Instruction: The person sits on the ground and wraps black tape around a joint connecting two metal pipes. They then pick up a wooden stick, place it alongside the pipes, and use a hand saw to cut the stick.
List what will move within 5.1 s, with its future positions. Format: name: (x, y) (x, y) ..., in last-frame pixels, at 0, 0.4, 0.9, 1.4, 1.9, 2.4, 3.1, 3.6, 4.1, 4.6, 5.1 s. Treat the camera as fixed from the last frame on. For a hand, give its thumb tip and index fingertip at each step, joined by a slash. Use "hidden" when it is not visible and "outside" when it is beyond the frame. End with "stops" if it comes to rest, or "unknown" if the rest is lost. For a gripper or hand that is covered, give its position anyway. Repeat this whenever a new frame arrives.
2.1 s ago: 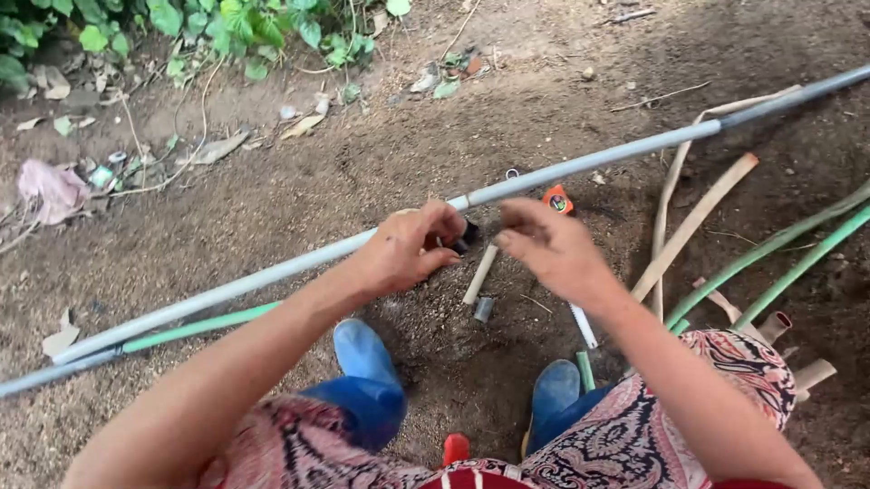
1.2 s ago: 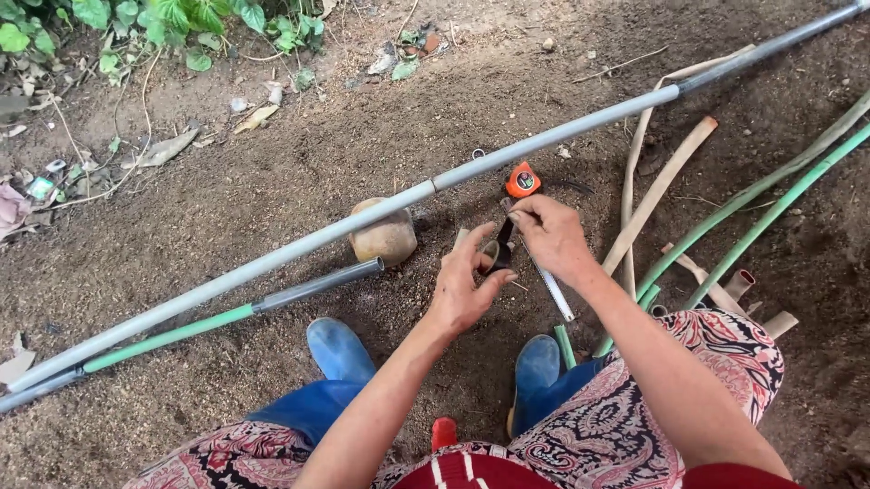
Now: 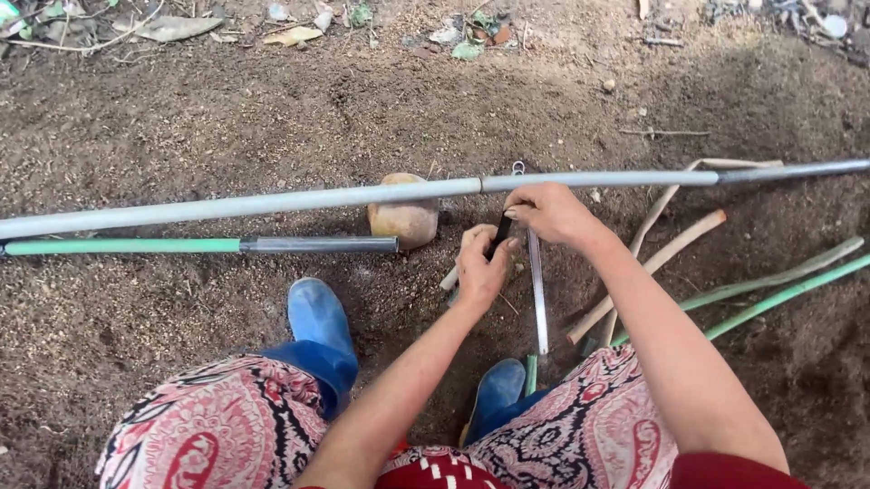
black tape roll: (492, 247) (481, 239) (485, 222) (488, 228) (494, 228) (499, 224) (501, 228) (497, 224) (490, 223) (498, 217) (501, 176)
long grey jointed pipe: (604, 178) (604, 178) (604, 178) (604, 178) (604, 178) (604, 178) (604, 178) (604, 178) (616, 166) (623, 166) (630, 165)
left hand: (513, 240)/(503, 235) (493, 228)/(491, 226) (489, 217)/(489, 216) (493, 214)/(499, 222) (499, 214)/(508, 222) (505, 208)/(506, 212) (509, 218)/(497, 217) (498, 200)/(504, 209) (491, 197)/(499, 207) (516, 211)/(489, 189) (515, 176)/(507, 139)
right hand: (517, 213)/(508, 213) (499, 205)/(492, 203) (509, 166)/(504, 169) (503, 178)/(499, 180) (500, 182)/(496, 187) (500, 180)/(497, 180) (500, 169)/(494, 167) (505, 175)/(496, 173) (509, 197)/(493, 188) (501, 194)/(491, 185) (507, 196)/(500, 196)

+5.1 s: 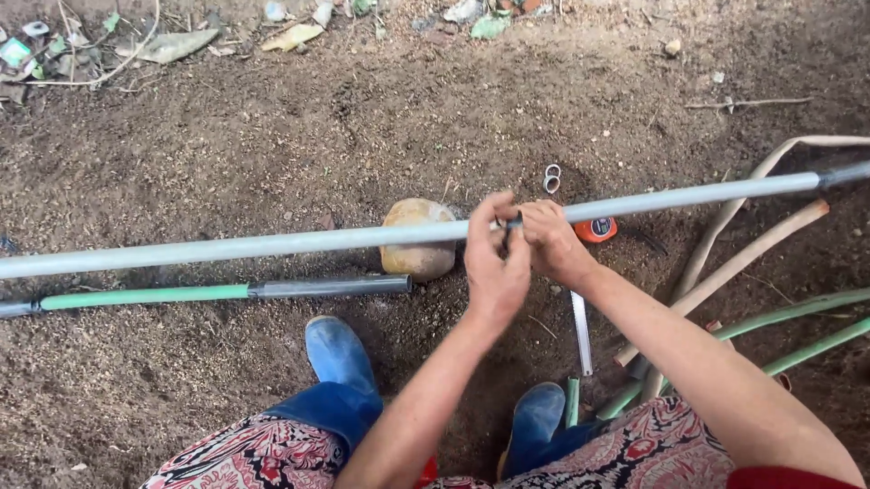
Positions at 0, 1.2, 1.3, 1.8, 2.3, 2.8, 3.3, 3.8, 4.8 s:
black tape roll: (502, 236) (496, 181) (488, 185) (483, 260) (490, 256) (499, 232) (481, 149) (472, 174) (469, 230)
long grey jointed pipe: (666, 198) (662, 191) (661, 194) (663, 202) (662, 197) (666, 193) (655, 197) (653, 203) (653, 185)
left hand: (518, 234)/(508, 193) (501, 161)/(504, 139) (492, 169)/(495, 144) (506, 256)/(488, 252) (508, 253)/(496, 250) (514, 250)/(510, 251) (495, 158)/(485, 164) (483, 174)/(475, 187) (490, 230)/(474, 227)
right hand: (514, 235)/(507, 235) (501, 230)/(495, 199) (502, 231)/(494, 203) (509, 230)/(492, 211) (510, 231)/(497, 208) (505, 228)/(487, 205) (504, 224)/(494, 216) (495, 234)/(482, 206) (488, 227)/(477, 203)

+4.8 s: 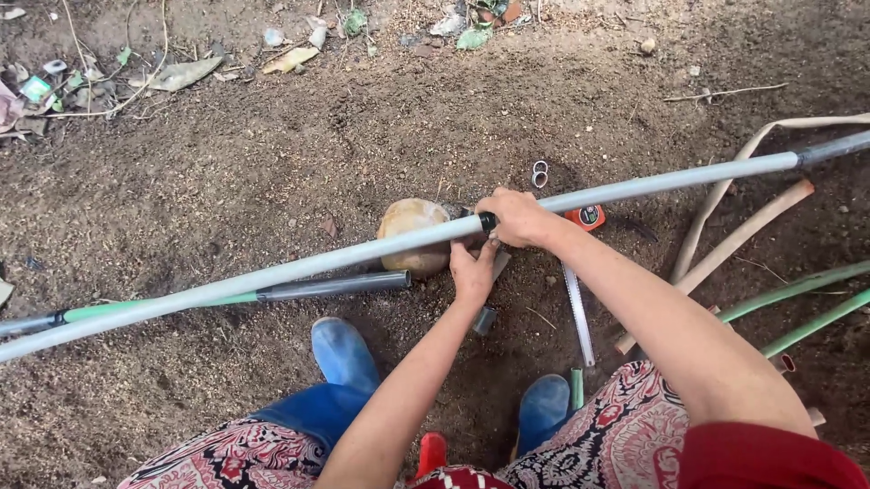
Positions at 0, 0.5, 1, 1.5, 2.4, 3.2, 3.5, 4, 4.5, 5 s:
black tape roll: (473, 242) (477, 246) (491, 250) (511, 254) (472, 189) (468, 262) (473, 246) (495, 264) (488, 244) (481, 252)
left hand: (493, 240)/(478, 238) (488, 236)/(485, 232) (509, 252)/(493, 236) (525, 262)/(504, 229) (469, 167)/(464, 151) (489, 256)/(467, 247) (485, 241)/(481, 243) (511, 278)/(497, 280) (497, 253)/(486, 245) (488, 249)/(492, 250)

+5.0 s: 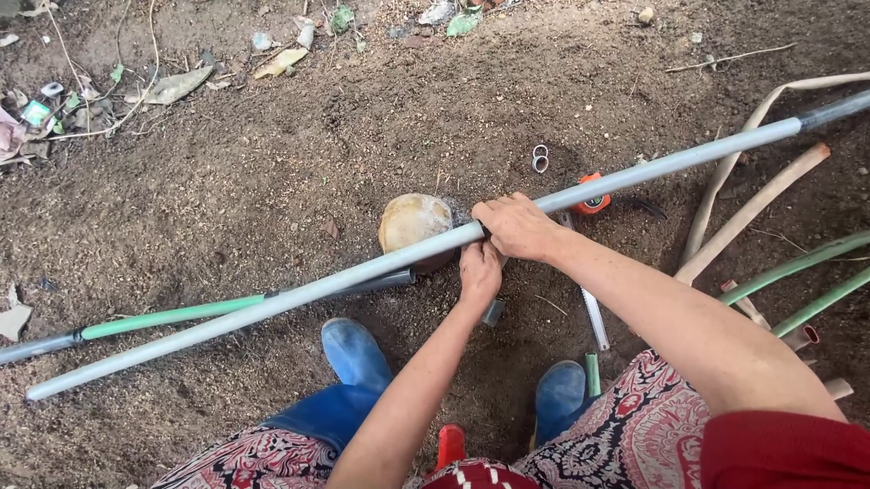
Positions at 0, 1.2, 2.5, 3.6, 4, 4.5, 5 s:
black tape roll: (480, 249) (460, 269) (452, 270) (345, 259) (368, 225) (374, 240) (362, 226)
long grey jointed pipe: (646, 171) (643, 174) (630, 182) (628, 153) (665, 124) (641, 154) (581, 172)
left hand: (486, 246)/(491, 245) (450, 254)/(459, 249) (440, 250)/(454, 253) (327, 242)/(336, 238) (356, 204)/(358, 206) (361, 225)/(368, 222) (338, 219)/(346, 212)
right hand: (496, 233)/(484, 220) (501, 239)/(488, 223) (497, 222)/(497, 235) (524, 175)/(533, 174) (547, 166)/(564, 167) (566, 217)/(568, 210) (579, 214)/(584, 207)

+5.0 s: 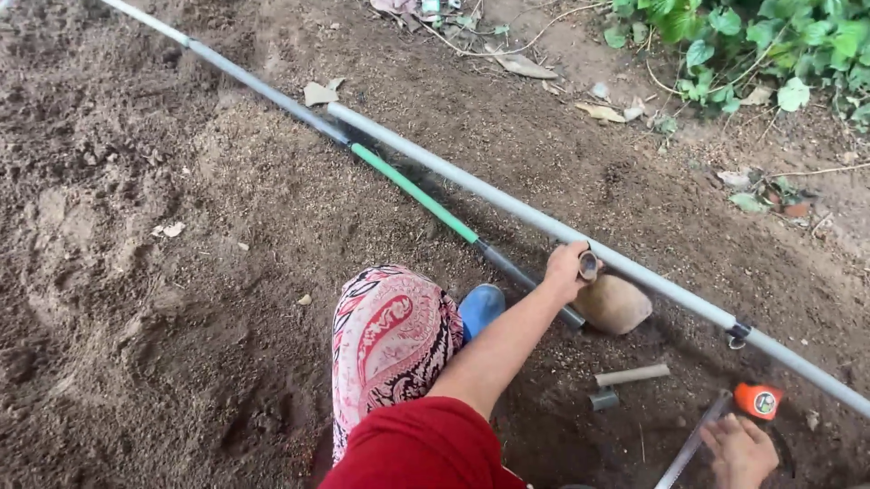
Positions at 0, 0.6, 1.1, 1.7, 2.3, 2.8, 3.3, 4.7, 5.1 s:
black tape roll: (587, 265) (556, 240) (546, 246) (555, 255) (487, 208) (470, 209) (459, 202) hidden (479, 204)
long grey jointed pipe: (836, 388) outside outside (788, 399) (746, 356) (734, 350) (730, 345) (597, 272) (641, 270)
left hand: (580, 246)/(584, 246) (557, 219)/(557, 230) (559, 220)/(566, 222) (564, 241)/(567, 240) (492, 194)/(494, 195) (475, 184)/(470, 192) (464, 193)/(471, 180) (454, 143)/(452, 155) (478, 182)/(476, 188)
right hand: (730, 420)/(737, 419) (702, 415)/(710, 419) (773, 392)/(794, 352) (730, 377)/(746, 368) (736, 378)/(753, 356) (719, 366)/(735, 350) (749, 359)/(760, 352) (675, 303)/(672, 318) (711, 317)/(702, 314)

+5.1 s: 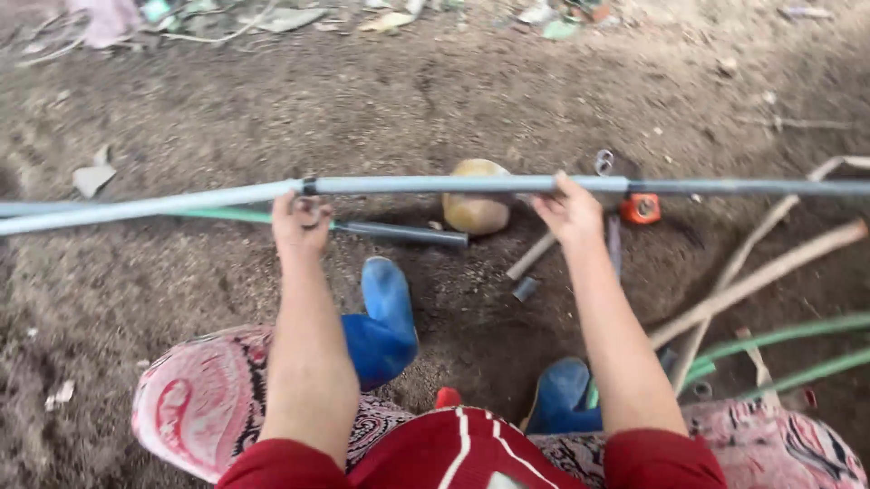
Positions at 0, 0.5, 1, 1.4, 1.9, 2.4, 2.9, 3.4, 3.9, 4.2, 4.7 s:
black tape roll: (307, 211) (312, 224) (300, 214) (278, 220) (322, 218) (307, 224) (279, 216) (264, 217) (481, 223) (474, 235) (472, 238)
long grey jointed pipe: (473, 183) (485, 203) (468, 207) (439, 215) (427, 209) (404, 213) (384, 211) (381, 201) (389, 182) stops
left hand: (291, 191)/(292, 199) (300, 202)/(306, 201) (287, 198)/(288, 196) (260, 206)/(260, 200) (306, 202)/(304, 193) (288, 211)/(277, 195) (256, 205)/(240, 192) (256, 195)/(248, 199) (501, 223)/(503, 222) (491, 233)/(489, 230) (479, 228)/(473, 226)
right hand: (563, 178)/(558, 178) (657, 187)/(654, 188) (645, 200)/(642, 201) (620, 204)/(618, 202) (606, 200)/(604, 200) (584, 202)/(582, 202) (564, 200)/(561, 202) (586, 197)/(577, 206) (545, 232)/(543, 232) (511, 227)/(507, 222) (484, 248)/(488, 231)

